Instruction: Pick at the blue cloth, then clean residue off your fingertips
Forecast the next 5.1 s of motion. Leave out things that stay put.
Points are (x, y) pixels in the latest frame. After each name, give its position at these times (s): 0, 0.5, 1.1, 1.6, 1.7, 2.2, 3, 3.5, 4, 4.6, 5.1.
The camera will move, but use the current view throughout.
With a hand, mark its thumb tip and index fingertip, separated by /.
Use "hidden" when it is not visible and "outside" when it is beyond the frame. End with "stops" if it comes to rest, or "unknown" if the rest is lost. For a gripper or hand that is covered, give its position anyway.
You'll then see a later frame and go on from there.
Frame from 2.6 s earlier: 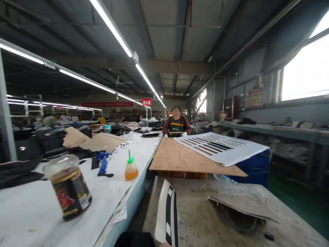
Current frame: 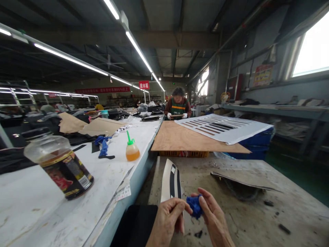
crumpled blue cloth: (194, 206) (194, 210) (191, 215) (185, 214) (184, 211) (182, 218) (187, 221) (185, 217) (188, 217) (188, 212) (185, 216)
left hand: (186, 201)/(189, 213) (189, 214)/(192, 205) (185, 204)/(184, 209) (182, 202)/(181, 209) (180, 202)/(180, 209) (180, 202)/(179, 210) (185, 216)/(183, 200) (181, 216)/(182, 199) (180, 224)/(186, 201) (183, 210)/(182, 197) (185, 216)/(187, 201)
right hand: (201, 198)/(198, 192) (200, 199)/(194, 195) (194, 202)/(192, 212) (189, 212)/(187, 210) (186, 216)/(183, 211) (187, 218)/(182, 216) (188, 208)/(190, 222) (188, 208)/(190, 203) unknown

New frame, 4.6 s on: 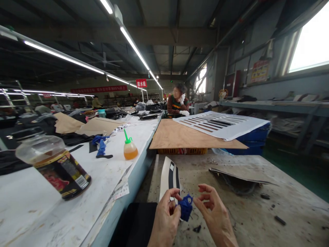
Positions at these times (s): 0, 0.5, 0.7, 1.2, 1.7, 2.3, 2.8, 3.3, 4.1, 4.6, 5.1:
crumpled blue cloth: (186, 207) (183, 211) (186, 216) (185, 212) (184, 218) (189, 211) (188, 210) (186, 216) (191, 217) (193, 220) (193, 219)
left hand: (181, 206)/(180, 194) (183, 212)/(185, 197) (180, 213)/(184, 195) (176, 217)/(184, 195) (177, 218)/(185, 197) (181, 207)/(183, 195) (182, 207)/(184, 199) (186, 207)/(183, 201) (189, 209)/(192, 210) (197, 216)/(195, 222) (190, 217)/(198, 214)
right hand: (194, 199)/(197, 190) (190, 213)/(185, 206) (191, 209)/(191, 202) (188, 208)/(188, 202) (189, 216)/(189, 208) (193, 200)/(196, 198) (193, 200)/(193, 199) (190, 211)/(186, 199) (192, 202)/(196, 199) (195, 207)/(191, 205) (196, 208)/(195, 203)

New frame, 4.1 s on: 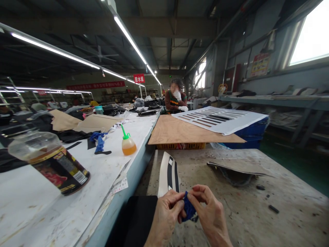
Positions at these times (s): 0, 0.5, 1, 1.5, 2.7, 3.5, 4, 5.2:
crumpled blue cloth: (189, 207) (191, 210) (190, 209) (189, 200) (193, 208) (184, 212) (180, 209) (183, 210)
left hand: (186, 201)/(190, 202) (194, 206)/(193, 212) (187, 208)/(195, 205) (184, 196)/(187, 195) (185, 205)/(193, 208) (185, 200)/(186, 197) (181, 198)/(181, 197) (178, 196)/(180, 203)
right hand: (189, 194)/(193, 191) (193, 198)/(188, 196) (194, 199)/(192, 194) (195, 191)/(197, 188) unknown

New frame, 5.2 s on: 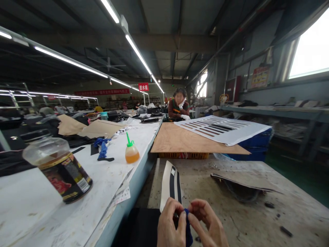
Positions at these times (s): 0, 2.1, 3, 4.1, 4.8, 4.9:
left hand: (183, 211)/(184, 218) (175, 214)/(181, 222) (175, 214)/(181, 222) (180, 208)/(183, 216) (185, 212)/(190, 221) (185, 212)/(191, 221)
right hand: (189, 213)/(190, 208) (184, 215)/(183, 225) (185, 215)/(185, 228) (202, 206)/(199, 212) (196, 211)/(195, 222) (196, 209)/(195, 221)

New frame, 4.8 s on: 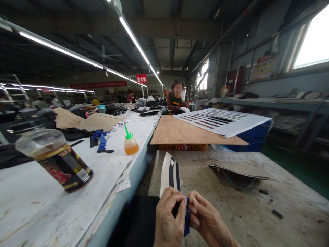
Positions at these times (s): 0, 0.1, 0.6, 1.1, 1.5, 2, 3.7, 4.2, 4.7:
crumpled blue cloth: (186, 216) (187, 216) (184, 211) (182, 216) (183, 217) (184, 218) (187, 199) (190, 190) (189, 199)
left hand: (183, 199)/(188, 206) (183, 199)/(189, 206) (182, 197)/(184, 206) (184, 198)/(180, 208) (183, 202)/(179, 209) (185, 204)/(179, 211) (181, 191)/(181, 197) (181, 191)/(179, 197) (184, 198)/(184, 191)
right hand: (194, 198)/(193, 207) (194, 196)/(193, 206) (189, 196)/(186, 204) (187, 198)/(184, 207) (187, 200)/(184, 208) (188, 200)/(187, 209) (184, 205)/(181, 193) (190, 196)/(192, 180) (188, 202)/(188, 183)

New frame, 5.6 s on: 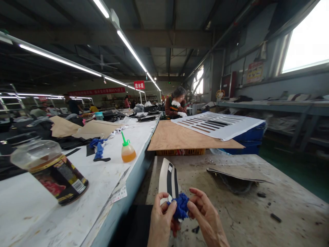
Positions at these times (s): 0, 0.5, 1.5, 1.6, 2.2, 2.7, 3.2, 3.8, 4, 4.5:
crumpled blue cloth: (180, 207) (186, 220) (183, 215) (181, 212) (181, 217) (183, 221) (184, 223) (182, 223) (184, 225) (184, 227)
left hand: (175, 197)/(170, 197) (183, 214)/(187, 207) (178, 203)/(179, 209) (175, 202)/(177, 206) (179, 206)/(183, 210) (182, 207)/(188, 214) (182, 210)/(184, 218) (178, 209)/(182, 219) (182, 212)/(184, 220) (181, 213)/(182, 222)
right hand: (189, 201)/(189, 192) (189, 200)/(187, 198) (194, 197)/(191, 199) (194, 199)/(190, 208) (192, 208)/(193, 216) (191, 204)/(191, 214) (188, 206)/(190, 217) (187, 207)/(187, 217) (189, 207)/(190, 217) (186, 208)/(189, 219)

